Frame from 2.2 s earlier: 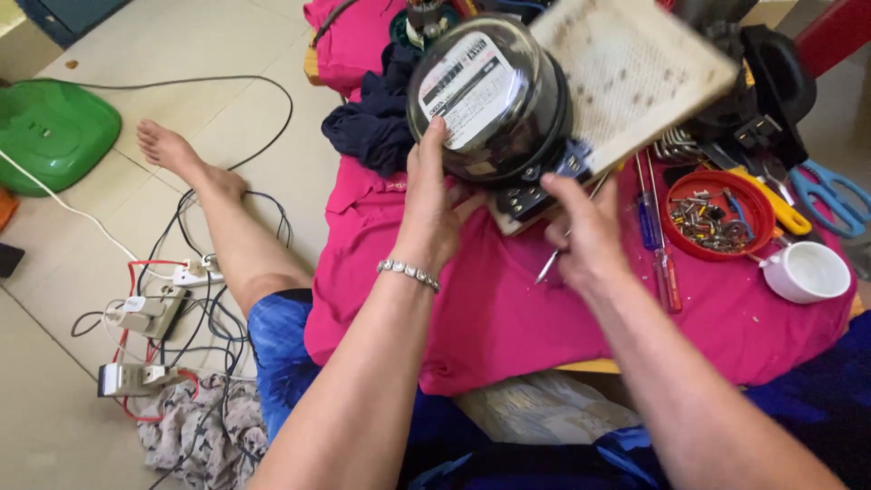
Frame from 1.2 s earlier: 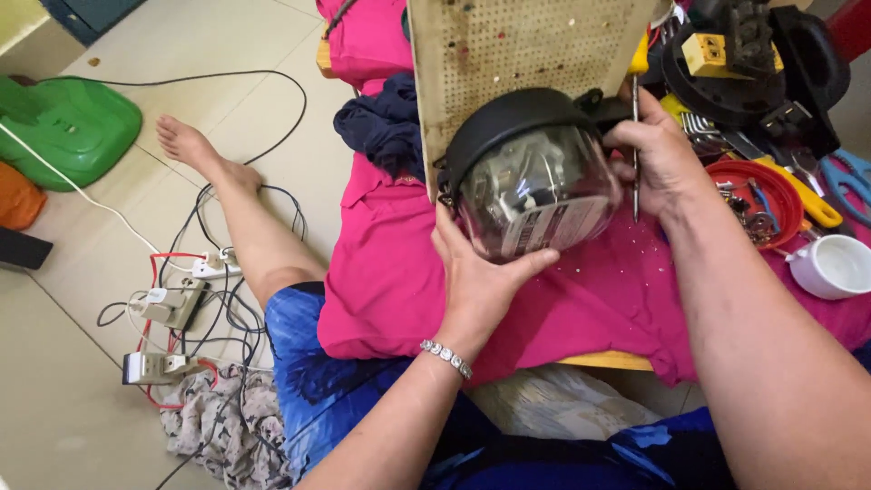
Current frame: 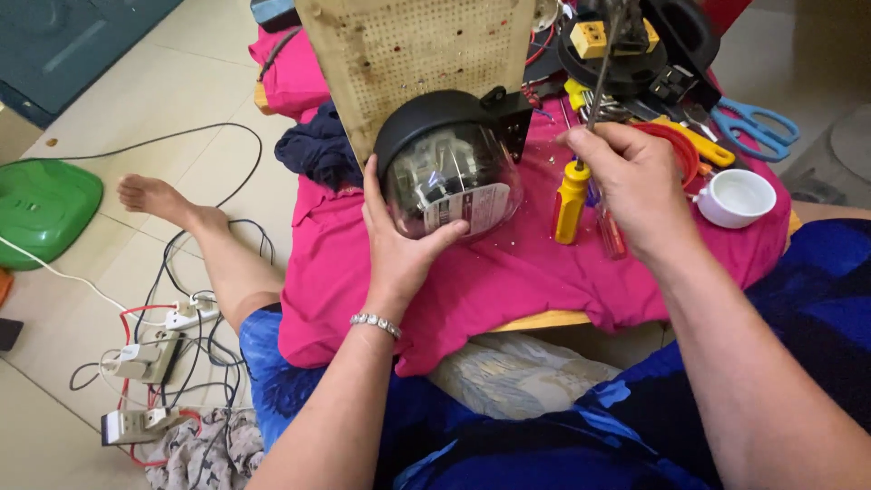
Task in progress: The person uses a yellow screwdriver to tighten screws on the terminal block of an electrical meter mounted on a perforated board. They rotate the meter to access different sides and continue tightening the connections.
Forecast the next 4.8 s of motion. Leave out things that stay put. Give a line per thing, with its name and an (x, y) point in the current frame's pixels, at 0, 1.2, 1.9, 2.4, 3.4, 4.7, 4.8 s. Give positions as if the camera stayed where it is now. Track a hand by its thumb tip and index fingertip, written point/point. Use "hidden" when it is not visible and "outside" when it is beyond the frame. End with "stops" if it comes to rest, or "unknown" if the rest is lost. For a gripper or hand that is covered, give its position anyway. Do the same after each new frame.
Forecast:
electrical meter on perforated board: (438, 114) (430, 96) (438, 101) (442, 107) (432, 92) stops
yellow and red screwdriver: (581, 157) (584, 263) (586, 262) (576, 254) (581, 245) (542, 233) (542, 233)
left hand: (473, 229)/(370, 152) (467, 191)/(366, 124) (472, 208)/(373, 130) (465, 226)/(365, 150) (449, 181)/(369, 147) (439, 148)/(357, 127) (438, 146)/(358, 128)
right hand: (571, 136)/(567, 140) (577, 304)/(595, 270) (585, 300)/(601, 274) (578, 291)/(589, 261) (583, 280)/(574, 263) (494, 136)/(503, 107) (495, 134)/(503, 108)

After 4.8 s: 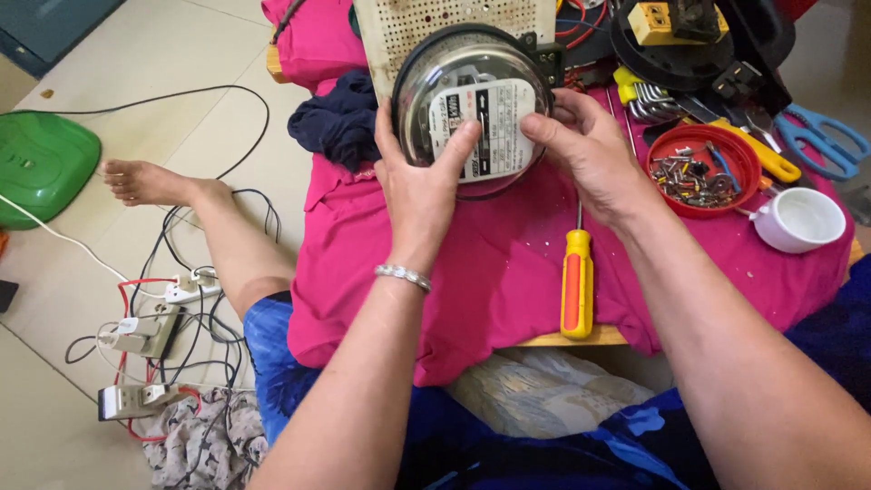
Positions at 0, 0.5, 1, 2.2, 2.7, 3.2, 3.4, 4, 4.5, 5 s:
electrical meter on perforated board: (468, 68) (457, 73) (457, 68) (469, 73) (477, 76) (492, 73) (493, 72) (485, 66) stops
yellow and red screwdriver: (578, 235) (578, 235) (578, 235) (578, 235) (578, 235) (634, 222) (640, 238) (632, 235) (637, 274) (645, 270)
left hand: (474, 135)/(382, 106) (474, 112)/(378, 104) (461, 151)/(391, 139) (446, 102)/(370, 63) (527, 136)/(467, 64) (546, 175)/(483, 82) (539, 173)/(473, 59) (549, 176)/(517, 46) (544, 173)/(508, 47) (541, 169)/(512, 42)
right hand: (536, 124)/(544, 94) (510, 109)/(533, 95) (525, 116)/(540, 98) (541, 144)/(538, 108) (547, 242)/(615, 205) (642, 249)/(638, 217) (622, 278)/(643, 237) (629, 271)/(630, 244) (631, 319)/(641, 286) (653, 306)/(642, 288)

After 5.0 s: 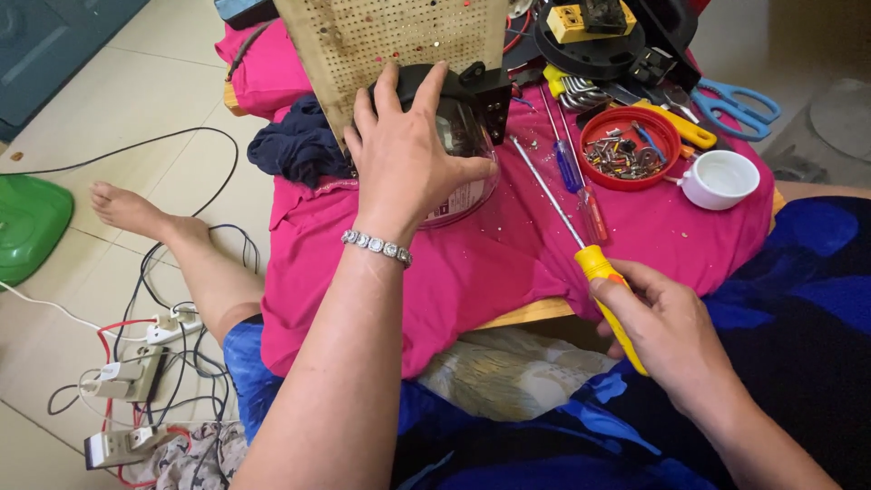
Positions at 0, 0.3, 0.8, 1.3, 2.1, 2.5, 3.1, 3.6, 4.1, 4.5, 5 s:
yellow and red screwdriver: (587, 253) (577, 249) (571, 246) (567, 243) (560, 254) (569, 243) (571, 245) (568, 257) (557, 254) stops
left hand: (485, 173)/(440, 63) (486, 173)/(439, 65) (489, 171)/(442, 66) (490, 178)/(442, 73) (484, 176)/(440, 75) stops
right hand: (600, 287)/(594, 273) (591, 280)/(581, 268) (606, 265)/(568, 277) (603, 248)/(550, 265) (575, 264)/(557, 280) (603, 245)/(550, 255) (597, 237)/(574, 268) (563, 267)/(576, 247) (547, 265)/(552, 275) (564, 247)/(547, 266) (555, 271)/(573, 264)

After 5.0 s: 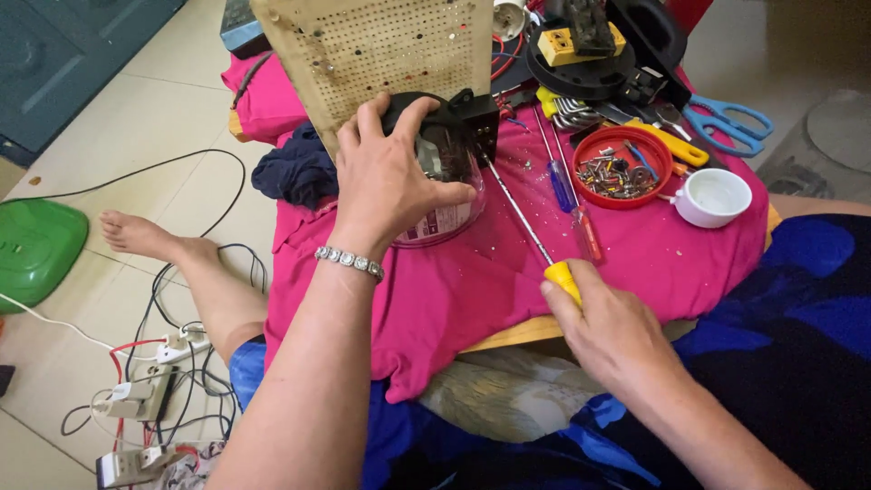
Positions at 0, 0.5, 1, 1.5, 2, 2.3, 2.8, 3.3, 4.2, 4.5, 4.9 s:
yellow and red screwdriver: (555, 269) (548, 268) (558, 265) (552, 271) (548, 268) (547, 271) (559, 266) (545, 269) (518, 207) (494, 195) (495, 190)
left hand: (468, 197)/(431, 102) (469, 201)/(429, 105) (471, 203)/(434, 108) (475, 202)/(436, 107) (467, 198)/(435, 104) (469, 200)/(434, 105) (467, 199)/(429, 104) (466, 202)/(432, 106) (460, 165)/(405, 67) (452, 150)/(391, 77) (328, 148)/(330, 138)
right hand: (552, 284)/(570, 276) (558, 267)/(516, 287) (581, 259)/(544, 283) (555, 273)/(544, 295) (545, 271)/(538, 296) (535, 267)/(532, 301) (538, 268)/(560, 287) (545, 241)/(537, 285) (490, 211)/(494, 193) (450, 201)/(482, 168) (452, 196)/(477, 176)

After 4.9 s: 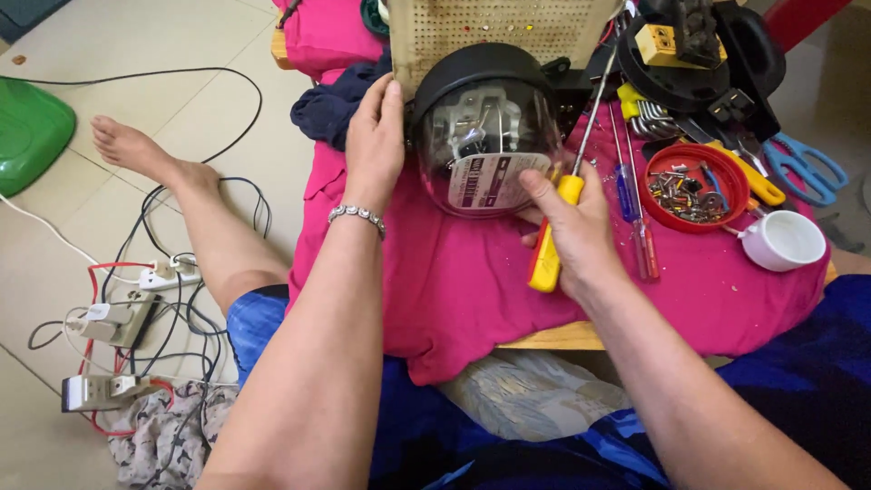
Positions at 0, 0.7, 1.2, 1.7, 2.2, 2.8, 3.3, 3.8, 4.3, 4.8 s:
electrical meter on perforated board: (487, 76) (487, 87) (504, 102) (523, 99) (533, 105) (516, 98) (525, 102) (525, 98) (522, 96) (509, 92)
yellow and red screwdriver: (573, 180) (636, 148) (620, 196) (671, 195) (651, 203) (639, 190) (639, 203) (619, 310) (589, 334) (582, 328)
left hand: (394, 93)/(393, 82) (416, 144)/(410, 129) (418, 151)/(415, 128) (439, 173)/(428, 146) (443, 174)/(432, 147) (429, 171)/(426, 151) (441, 167)/(434, 143) (441, 164)/(436, 145) (437, 167)/(434, 148) (433, 162)/(434, 151)
right hand: (530, 176)/(550, 159) (608, 113)/(612, 133) (605, 178)/(602, 178) (626, 188)/(650, 172) (617, 192)/(644, 172) (599, 177)/(632, 157) (604, 190)/(633, 173) (610, 362)/(609, 256) (597, 367)/(588, 326) (585, 361)/(583, 325)

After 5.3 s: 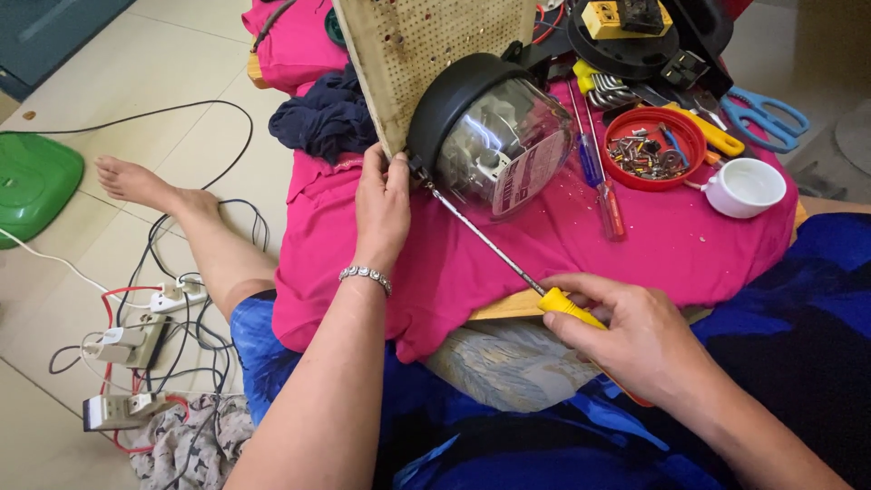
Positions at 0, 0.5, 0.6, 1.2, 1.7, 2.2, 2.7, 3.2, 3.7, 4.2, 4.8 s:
yellow and red screwdriver: (548, 297) (545, 297) (545, 297) (537, 300) (541, 301) (541, 295) (537, 293) (527, 302) (526, 294) stops
right hand: (552, 323)/(554, 291) (552, 323)/(552, 292) (554, 323)/(553, 291) (557, 302)/(530, 304) (550, 344)/(560, 312) (556, 324)/(550, 305) (559, 336)/(558, 294) (549, 340)/(534, 324) (584, 302)/(539, 304) (592, 306)/(531, 324) (584, 301)/(527, 325)

